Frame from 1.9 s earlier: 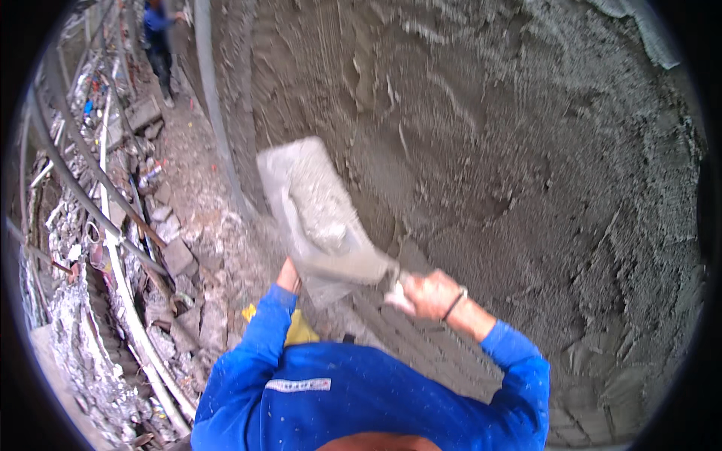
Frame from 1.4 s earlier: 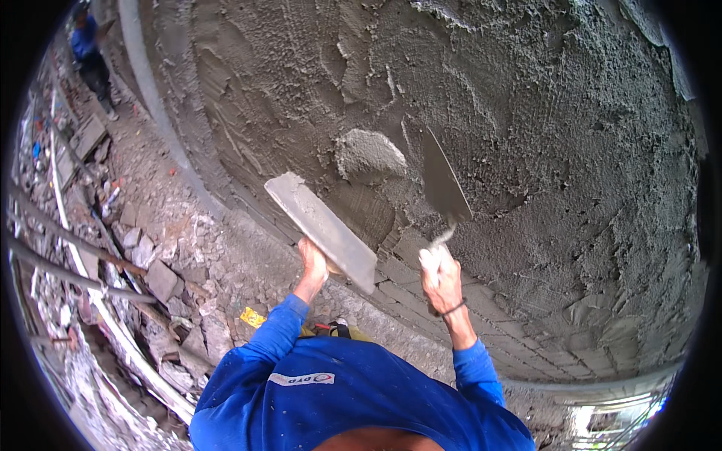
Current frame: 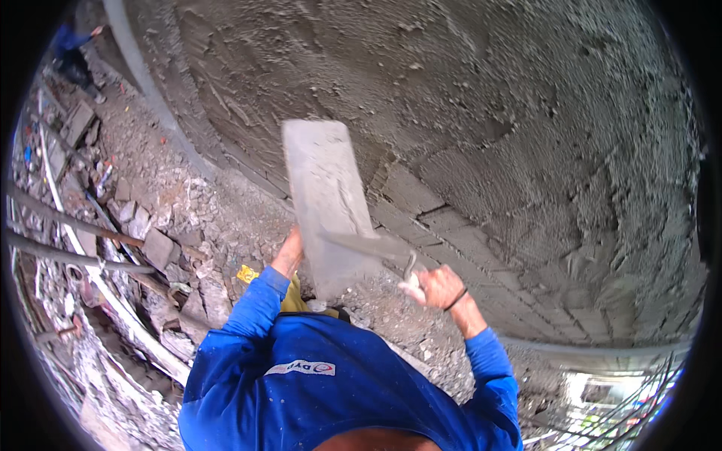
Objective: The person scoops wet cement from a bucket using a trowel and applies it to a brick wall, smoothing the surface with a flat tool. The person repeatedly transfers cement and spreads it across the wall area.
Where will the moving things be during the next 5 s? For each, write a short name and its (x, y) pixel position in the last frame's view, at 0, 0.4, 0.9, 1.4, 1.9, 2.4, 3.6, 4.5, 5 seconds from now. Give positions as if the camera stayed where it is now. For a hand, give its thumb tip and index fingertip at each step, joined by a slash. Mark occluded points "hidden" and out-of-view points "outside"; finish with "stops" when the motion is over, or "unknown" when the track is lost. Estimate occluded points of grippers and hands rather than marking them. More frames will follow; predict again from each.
rectangular plastering float: (329, 205) (345, 206) (377, 97) (313, 154) (275, 194) (266, 195) (430, 126) (342, 329) (313, 290)
pointed steel trowel: (380, 249) (477, 151) (476, 261) (430, 262) (356, 245) (364, 115) (375, 306) (357, 361) (354, 380)
left hand: (307, 216)/(320, 215) (331, 201)/(344, 200) (338, 101)/(365, 107) outside (265, 195)/(275, 194) (258, 186)/(269, 187) (431, 140)/(428, 146) (351, 312)/(344, 318) (314, 280)/(305, 286)
right hand: (404, 290)/(419, 282) (452, 210)/(460, 213) (443, 298)/(439, 312) (409, 301)/(414, 305) (364, 288)/(379, 285) (353, 169)/(362, 175) (359, 328)/(360, 337) (334, 365)/(332, 368) (347, 377)/(334, 372)

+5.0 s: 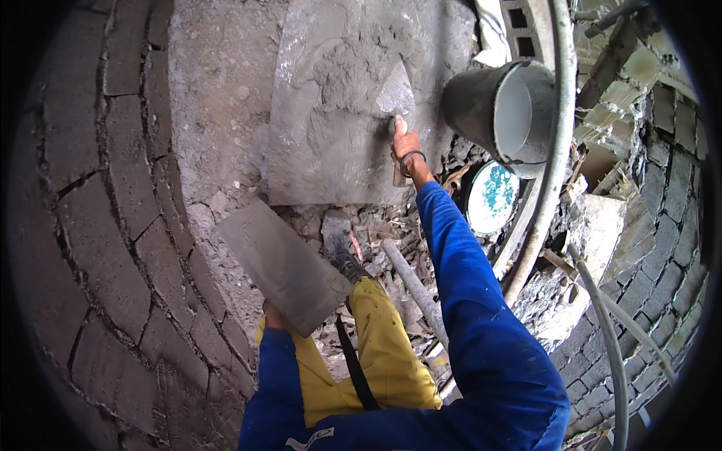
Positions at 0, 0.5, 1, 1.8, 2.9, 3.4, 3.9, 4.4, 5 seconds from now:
rectangular plastering float: (283, 267) (276, 258) (281, 252) (280, 251) (281, 245) (273, 241) (292, 217) (295, 217) (284, 251)
pointed steel trowel: (396, 97) (437, 80) (391, 101) (398, 126) (375, 149) (356, 151) (368, 187) (433, 194) (367, 167)
left hand: (271, 287)/(287, 281) (267, 282)/(281, 273) (267, 267)/(279, 256) (267, 263)/(276, 253) (270, 257)/(276, 249) (266, 250)/(271, 242) (288, 224)/(290, 214) (283, 229)/(291, 221) (266, 250)/(275, 241)
right hand: (397, 117)/(394, 140) (430, 113)/(437, 108) (423, 151)/(426, 139) (405, 183)/(417, 174) (384, 197)/(389, 186) (346, 180)/(350, 185) (366, 236)/(371, 233) (412, 267)/(408, 259) (358, 217)/(365, 211)

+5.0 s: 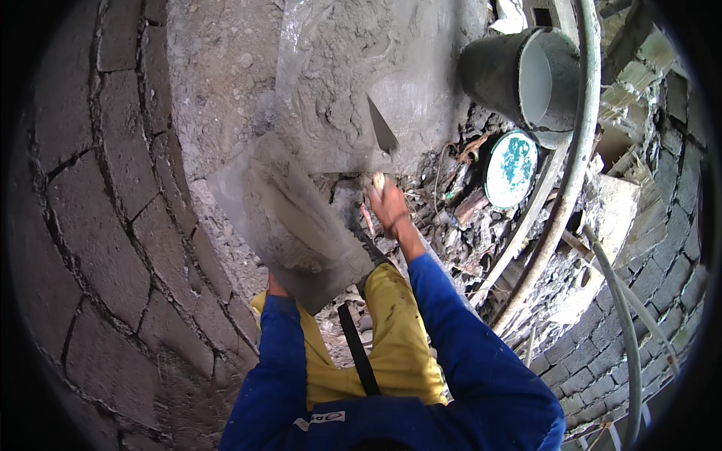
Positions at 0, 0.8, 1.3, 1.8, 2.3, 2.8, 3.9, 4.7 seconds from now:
rectangular plastering float: (291, 223) (283, 219) (318, 156) (203, 258) (210, 332) (186, 296) hidden (205, 430)
pointed steel trowel: (382, 133) (388, 127) (343, 299) (527, 220) (303, 183) (153, 182) hidden hidden
left hand: (271, 223)/(282, 213) (273, 235)/(284, 222) (294, 204)/(310, 179) (202, 329)/(206, 258) (226, 353)/(216, 314) (200, 316)/(185, 290) unknown
right hand: (372, 187)/(379, 181) (379, 175)/(386, 184) (361, 367)/(373, 342) (532, 247)/(536, 231) (358, 197)/(357, 173) (168, 170)/(160, 157) unknown

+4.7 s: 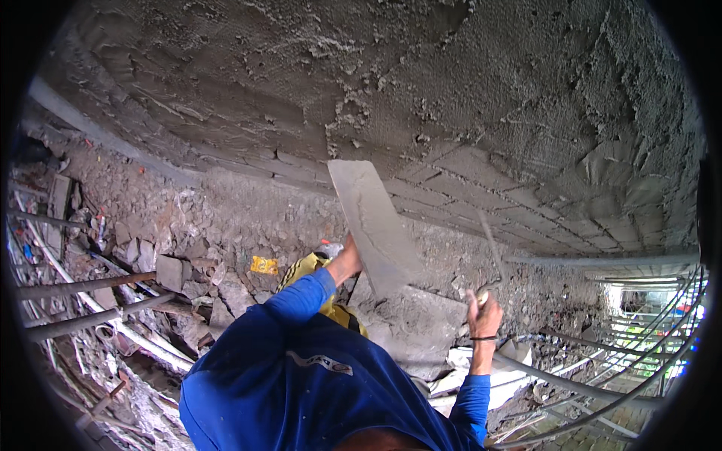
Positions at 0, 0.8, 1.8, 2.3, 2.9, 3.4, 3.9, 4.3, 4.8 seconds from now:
rectangular plastering float: (373, 225) (320, 219) (334, 154) (438, 78) (404, 221) (376, 237) (389, 175) (431, 136) (271, 13)
pointed steel trowel: (494, 250) (408, 111) (400, 327) (404, 314) (452, 295) (451, 144) (436, 309) (390, 342) (441, 281)
left hand: (368, 224)/(378, 225) (309, 216)/(321, 213) (313, 150)/(327, 144) (433, 78)/(447, 99) (396, 225)/(405, 228) (370, 238)/(381, 238) (392, 179)/(390, 175) (433, 143)/(431, 133) (238, 23)/outside
right hand: (467, 296)/(479, 301) (411, 181)/(429, 177) (394, 347)/(390, 363) (393, 338)/(389, 350) (445, 336)/(461, 337) (458, 194)/(477, 196) (418, 329)/(413, 337) (380, 360)/(371, 373) (423, 311)/(419, 313)

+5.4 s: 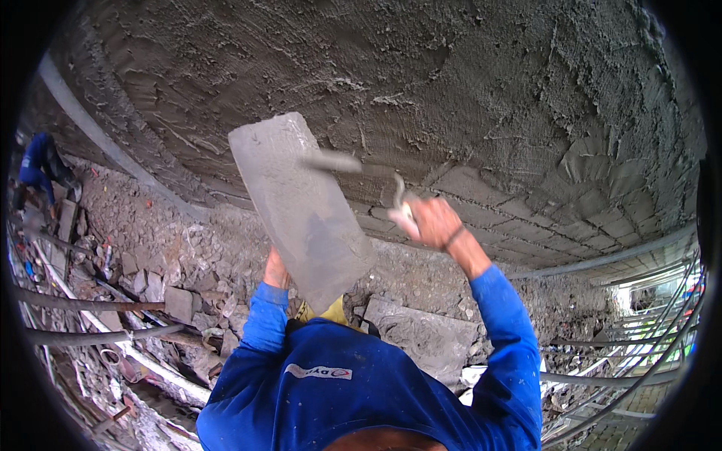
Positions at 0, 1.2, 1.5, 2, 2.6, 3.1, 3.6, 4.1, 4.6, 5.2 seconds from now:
rectangular plastering float: (300, 209) (534, 169) (382, 227) (312, 237) (327, 155) (421, 160) (488, 219) (356, 253) (351, 253) (367, 317)
pointed steel trowel: (363, 169) (428, 328) (437, 286) (376, 144) (430, 363) (400, 332) (438, 334) (431, 195) (462, 269) (388, 335)
left hand: (280, 225)/(292, 218) (527, 190)/(512, 178) (376, 222)/(384, 225) (302, 227)/(311, 226) (336, 171)/(327, 165) (438, 179)/(428, 175) (480, 227)/(478, 216) (347, 243)/(355, 242) (340, 243)/(349, 247) (363, 291)/(358, 302)
right hand: (393, 216)/(411, 211) (417, 353)/(414, 361) (425, 323)/(434, 323) (369, 200)/(377, 194) (420, 376)/(419, 389) (396, 355)/(393, 365) (421, 354)/(420, 362) (436, 240)/(444, 239) (457, 304)/(461, 306) (369, 358)/(369, 362)

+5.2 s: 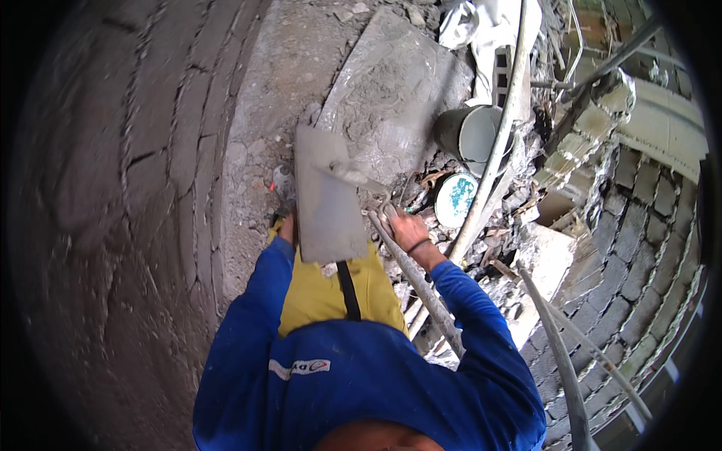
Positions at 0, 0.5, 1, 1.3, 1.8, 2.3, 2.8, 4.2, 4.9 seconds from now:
rectangular plastering float: (329, 196) (297, 210) (291, 196) (289, 193) (300, 181) (303, 168) (338, 138) (346, 130) (307, 134)
pointed steel trowel: (361, 180) (383, 121) (436, 114) (397, 121) (390, 142) (389, 129) (377, 153) (384, 145) (432, 127)
left hand: (293, 205)/(308, 204) (279, 221)/(289, 222) (279, 211)/(287, 212) (280, 204)/(287, 205) (295, 182)/(301, 181) (298, 169)/(302, 168) (336, 150)/(346, 147) (337, 152)/(347, 152) (307, 167)/(321, 151)
right hand: (387, 223)/(392, 219) (379, 136)/(383, 142) (427, 134)/(431, 132) (397, 142)/(400, 139) (389, 162)/(391, 163) (384, 149)/(388, 154) (369, 190)/(373, 188) (369, 187)/(376, 183) (435, 157)/(446, 149)

